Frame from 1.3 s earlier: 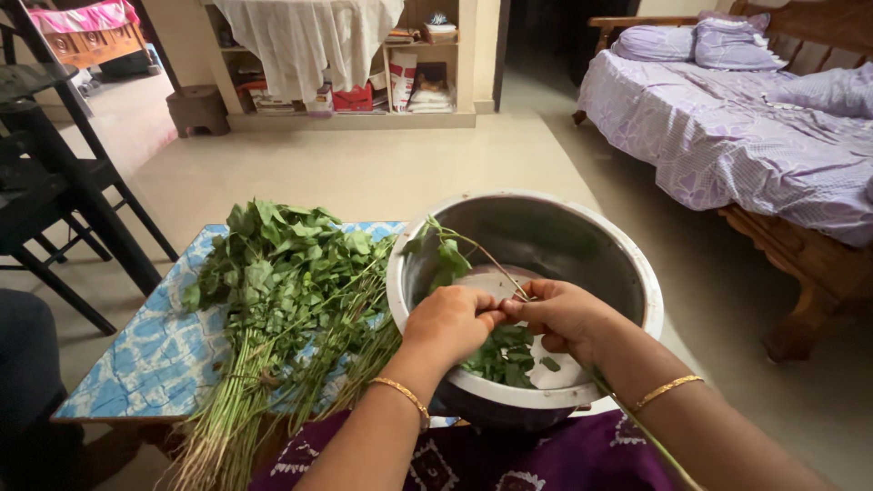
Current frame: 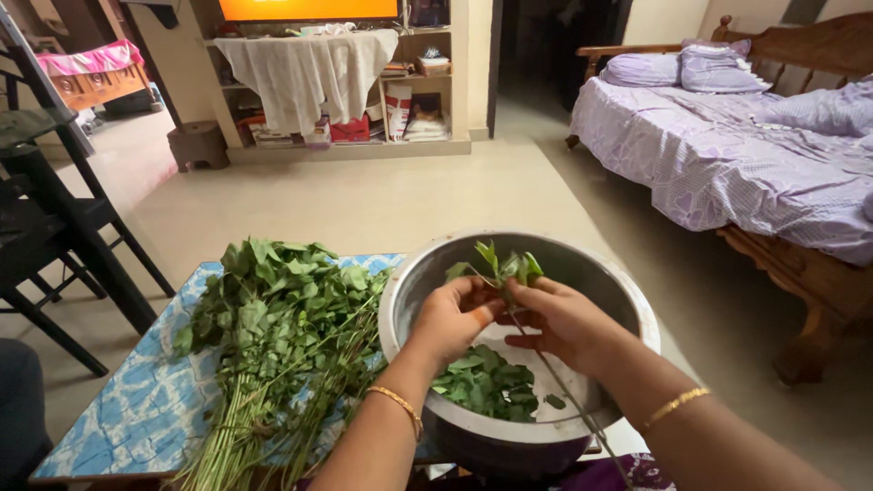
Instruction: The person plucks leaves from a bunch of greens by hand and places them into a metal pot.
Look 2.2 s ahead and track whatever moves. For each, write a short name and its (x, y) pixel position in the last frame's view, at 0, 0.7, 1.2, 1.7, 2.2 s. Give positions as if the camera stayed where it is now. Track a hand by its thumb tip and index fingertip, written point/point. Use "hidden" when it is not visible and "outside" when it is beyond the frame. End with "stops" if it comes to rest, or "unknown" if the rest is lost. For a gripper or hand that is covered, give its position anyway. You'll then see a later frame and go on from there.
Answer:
long green stem with leaves: (510, 270) (513, 281) (513, 287) (520, 297) (522, 301)
left hand: (499, 304)/(496, 291) (495, 306)/(490, 302) (472, 288)/(464, 292) (507, 314)/(501, 308) (465, 298)/(477, 297)
right hand: (515, 284)/(502, 289) (508, 300)/(510, 300) (509, 313)/(514, 316) (515, 321)/(517, 323) (521, 323)/(516, 322)

